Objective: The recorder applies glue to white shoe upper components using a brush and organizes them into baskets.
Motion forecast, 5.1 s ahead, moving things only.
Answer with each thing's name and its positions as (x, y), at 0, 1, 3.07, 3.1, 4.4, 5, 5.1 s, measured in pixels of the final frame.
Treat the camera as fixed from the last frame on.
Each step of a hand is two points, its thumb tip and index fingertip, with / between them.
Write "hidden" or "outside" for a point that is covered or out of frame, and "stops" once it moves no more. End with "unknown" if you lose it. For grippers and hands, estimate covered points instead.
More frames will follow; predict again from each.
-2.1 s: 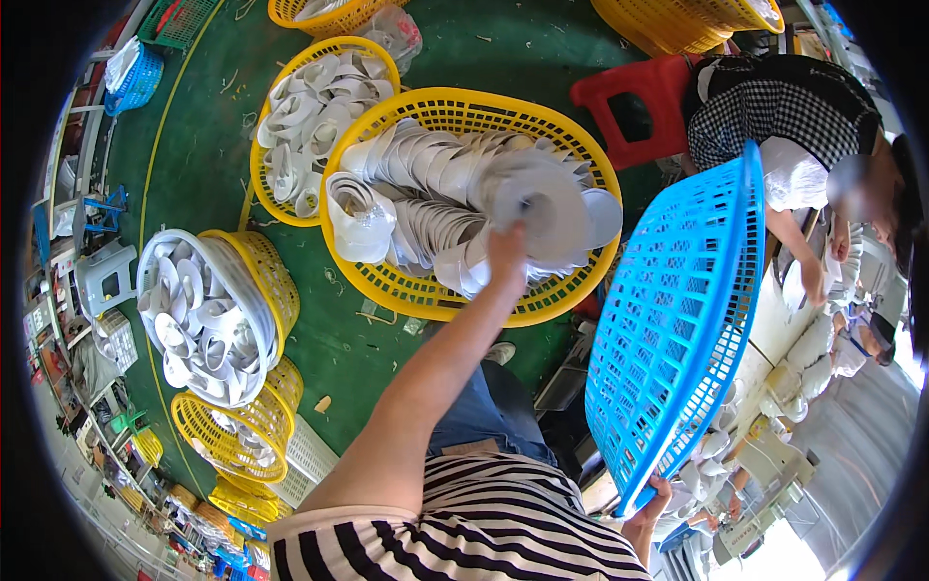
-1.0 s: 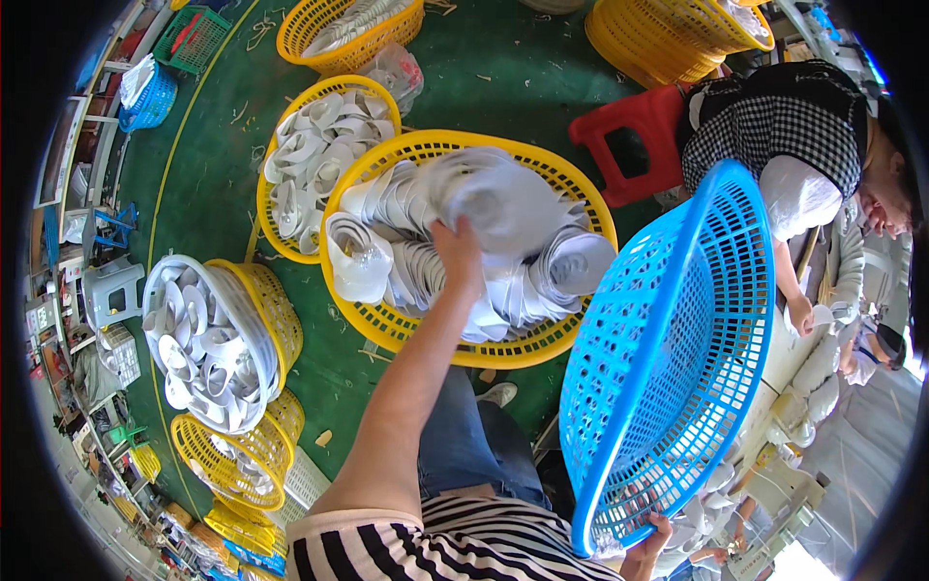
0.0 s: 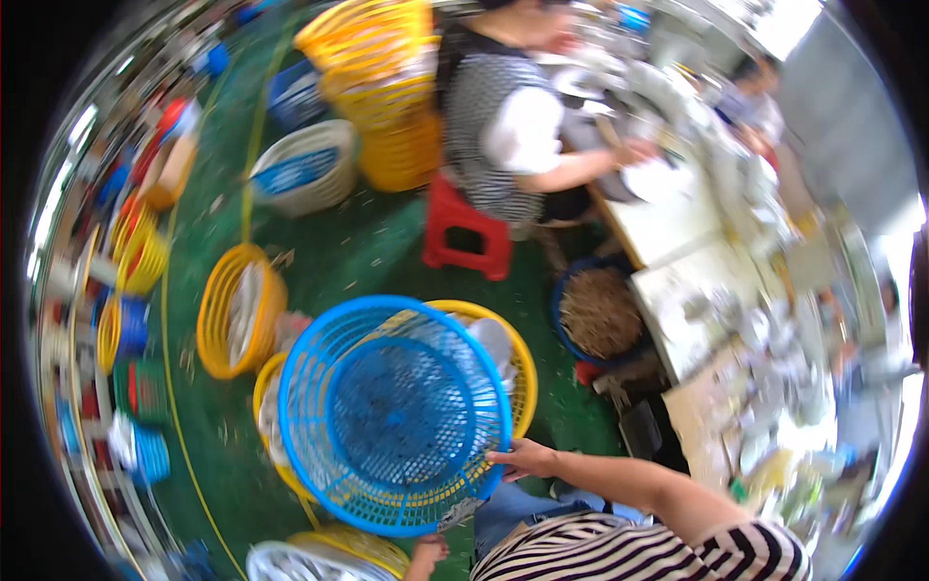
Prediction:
blue plastic basket: (396, 414) (629, 446) stops
green glue brush: hidden (730, 484) (762, 491) (766, 487) (771, 499) stops
white shoe upper: hidden (741, 315) (794, 462) (794, 464) (800, 453) (789, 462) (790, 462)
left hand: (440, 538)/(443, 536) (651, 436)/(653, 425) (775, 446)/(772, 445) (774, 449)/(772, 448) (786, 435)/(783, 436) (776, 438)/(776, 445) (776, 439)/(777, 447)
right hand: (492, 462)/(492, 458) (726, 503)/(721, 503) (778, 502)/(776, 498) (781, 497)/(779, 493) (779, 511)/(788, 502) stops

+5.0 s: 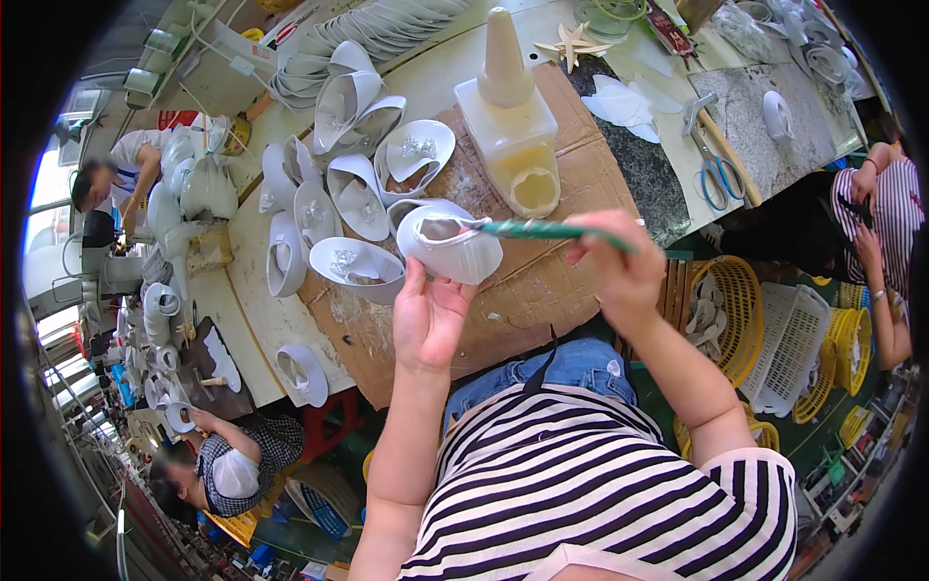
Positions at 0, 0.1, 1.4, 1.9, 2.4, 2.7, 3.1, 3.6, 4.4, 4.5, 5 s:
green glue brush: (552, 231) (530, 276) (553, 234) (545, 268) (587, 198) (583, 200) (539, 289) (533, 317) (554, 286) (583, 274) (578, 256)
white shoe upper: (449, 243) (447, 242) (468, 286) (456, 285) (482, 239) (503, 256) (505, 267) (498, 283) (517, 255) (516, 259) (515, 251)
left hand: (406, 258)/(431, 231) (408, 258)/(433, 231) (400, 290)/(431, 273) (386, 290)/(424, 258) (453, 273)/(462, 251) (482, 290)/(489, 285) (484, 306)/(490, 297) (482, 334)/(488, 329) (479, 291)/(492, 291) (483, 301)/(497, 300) (480, 296)/(484, 292)
right hand: (581, 240)/(574, 223) (564, 286)/(550, 269) (587, 255)/(571, 235) (582, 273)/(567, 255) (605, 195)/(601, 187) (597, 196)/(595, 187) (565, 292)/(549, 279) (556, 318)/(545, 306) (582, 291)/(567, 275) (602, 286)/(591, 269) (607, 270)/(589, 251)

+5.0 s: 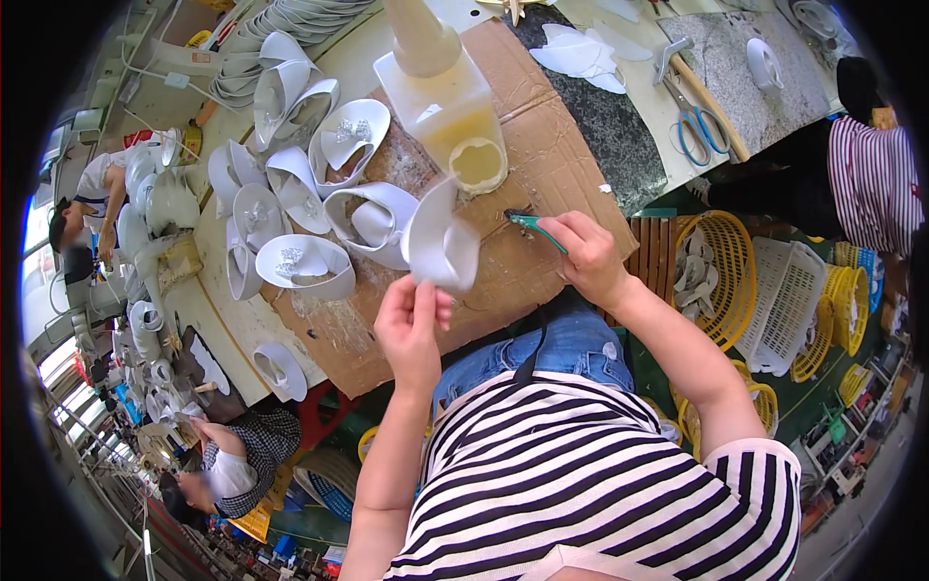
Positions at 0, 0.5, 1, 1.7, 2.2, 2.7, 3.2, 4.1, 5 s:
green glue brush: (537, 227) (555, 195) (529, 206) (567, 180) (518, 259) (486, 257) (505, 296) (513, 262) (480, 233)
white shoe upper: (440, 240) (409, 283) (410, 274) (444, 268) (467, 271) (471, 270) (453, 256) (454, 259) (200, 345)
left hand: (419, 287)/(425, 281) (415, 296)/(400, 290) (434, 293)/(412, 267) (449, 291)/(445, 241) (469, 294)/(455, 241) (474, 298)/(437, 238) (454, 282)/(417, 227) (460, 284)/(426, 234) (237, 354)/(202, 346)
right hand: (569, 241)/(544, 222) (579, 206)/(563, 189) (557, 210)/(540, 197) (586, 167)/(578, 170) (529, 266)/(523, 257) (513, 269)/(497, 251) (545, 303)/(518, 293) (529, 271)/(519, 257) (505, 231)/(494, 226)

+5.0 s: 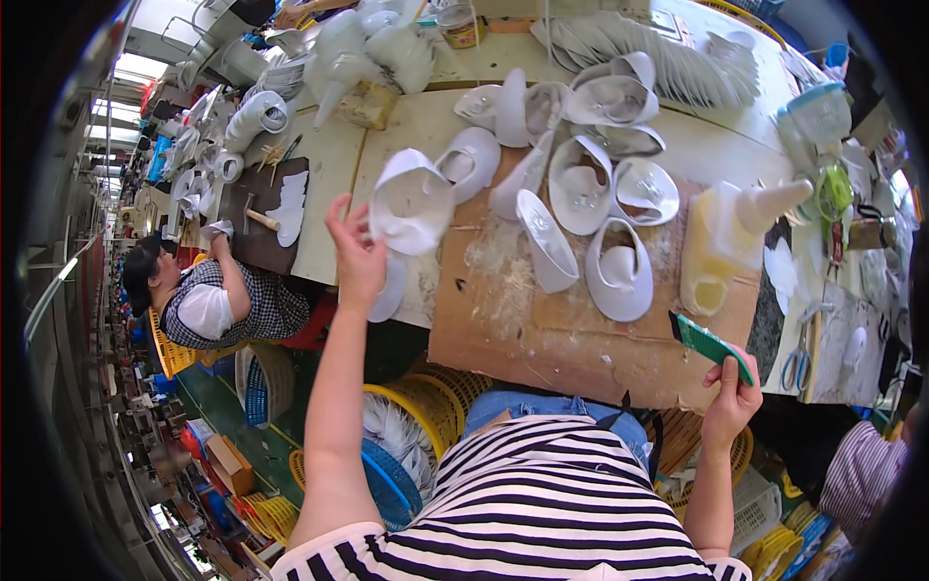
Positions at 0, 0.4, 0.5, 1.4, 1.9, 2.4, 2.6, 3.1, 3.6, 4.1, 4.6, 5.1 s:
green glue brush: (711, 346) (667, 337) (665, 336) (739, 324) (729, 333) (679, 327) (688, 314) (685, 340) (672, 375) (741, 325) (733, 336) (697, 394)
white shoe upper: (411, 203) (379, 189) stops
white shoe upper: (470, 163) (470, 163) (470, 163) (440, 233) (523, 298) (640, 319) (647, 318) (652, 320) (636, 280) (639, 270) (669, 282) (671, 285)
left hand: (385, 238)/(359, 196) (387, 207)/(385, 190) (407, 191)/(399, 176) (409, 238)/(414, 231) (472, 291)/(476, 269) (596, 308)/(606, 284) (590, 289)/(616, 284) (615, 321)/(627, 286) (611, 299)/(618, 264) (610, 272)/(624, 250) (605, 272)/(646, 257) (599, 274)/(644, 258)
right hand: (729, 357)/(722, 349) (687, 346)/(682, 338) (684, 345)/(679, 337) (742, 340)/(745, 325) (747, 337)/(739, 333) (708, 331)/(705, 319) (695, 340)/(698, 321) (695, 365)/(699, 341) (685, 406)/(687, 390) (738, 349)/(746, 330) (747, 342)/(740, 333) (720, 393)/(728, 381)

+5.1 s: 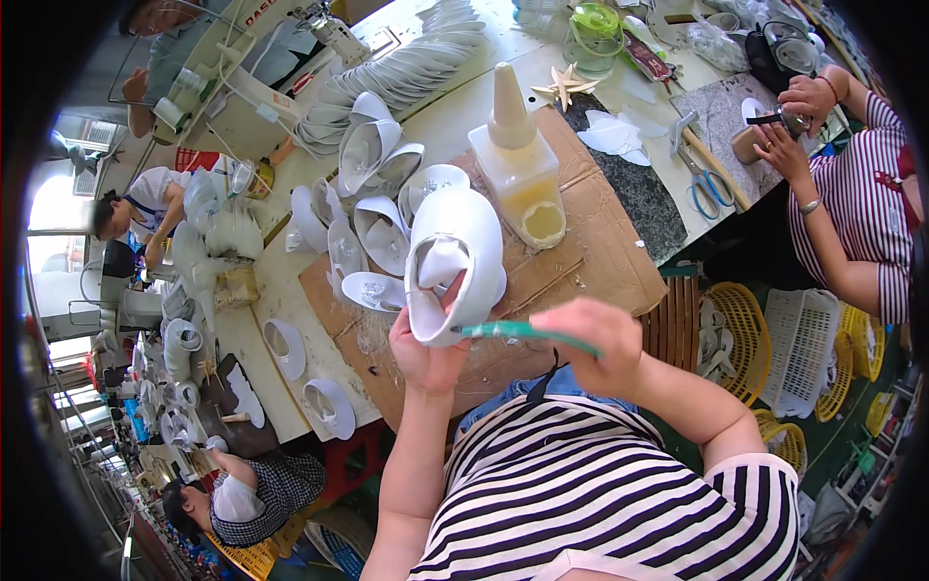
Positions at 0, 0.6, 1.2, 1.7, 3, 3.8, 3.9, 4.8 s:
green glue brush: (525, 334) (566, 272) (565, 221) (611, 262) (569, 334) (624, 272) (625, 274) (616, 263)
white shoe upper: (454, 264) (462, 284) (456, 262) (523, 271) (517, 357) (538, 299) stops
left hand: (408, 301)/(428, 261) (410, 314)/(440, 277) (451, 314)/(447, 281) (515, 308)/(518, 300) (514, 371)/(509, 362) (516, 320)/(514, 306) (519, 313)/(511, 300) (524, 332)/(509, 343)
right hand: (559, 311)/(544, 300) (590, 287)/(578, 262) (583, 225)/(573, 211) (623, 251)/(617, 253) (577, 338)/(570, 328) (636, 273)/(633, 266) (637, 273)/(635, 266) (631, 263)/(626, 255)

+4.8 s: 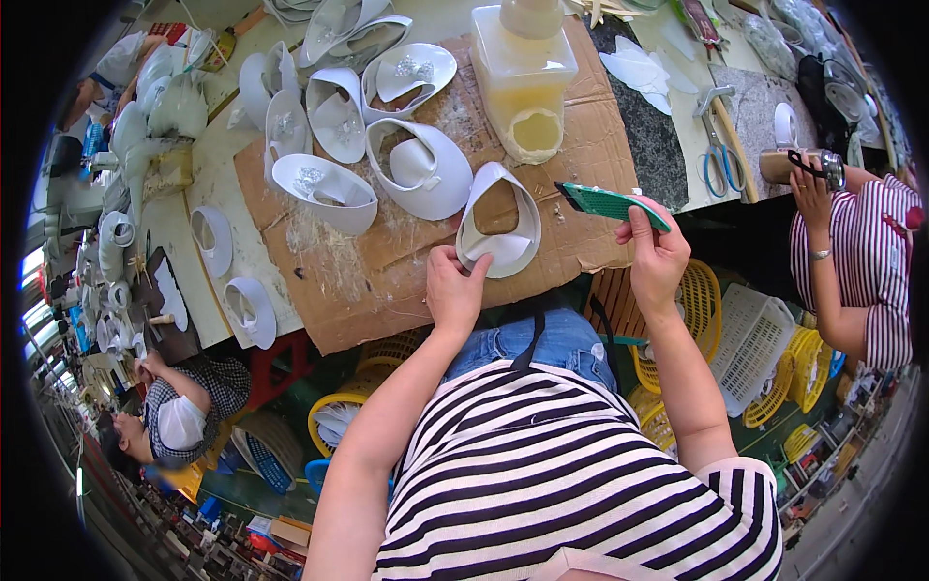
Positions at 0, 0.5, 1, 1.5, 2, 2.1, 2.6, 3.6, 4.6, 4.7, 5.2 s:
green glue brush: (613, 205) (591, 213) (541, 212) (533, 247) (546, 259) (597, 217) (600, 166) (493, 276) (528, 264) (575, 217) (480, 209)
white shoe upper: (498, 221) (515, 216) (516, 237) (498, 241) (483, 243) (485, 244) (472, 252) (465, 250) (457, 268) (387, 249) (197, 154)
left hand: (481, 254)/(460, 263) (486, 246)/(474, 244) (491, 251)/(478, 244) (468, 270)/(456, 266) (462, 276)/(451, 265) (459, 276)/(450, 262) (438, 274)/(433, 260) (429, 270)/(421, 257) (409, 273)/(407, 252) (330, 268)/(326, 250) (208, 186)/(204, 177)
right hand: (631, 210)/(627, 200) (612, 216)/(612, 205) (562, 227)/(550, 209) (542, 256)/(536, 243) (566, 260)/(563, 247) (610, 220)/(608, 210) (619, 163)/(613, 159) (519, 291)/(507, 275) (556, 250)/(549, 242) (607, 213)/(597, 204) (506, 198)/(503, 196)

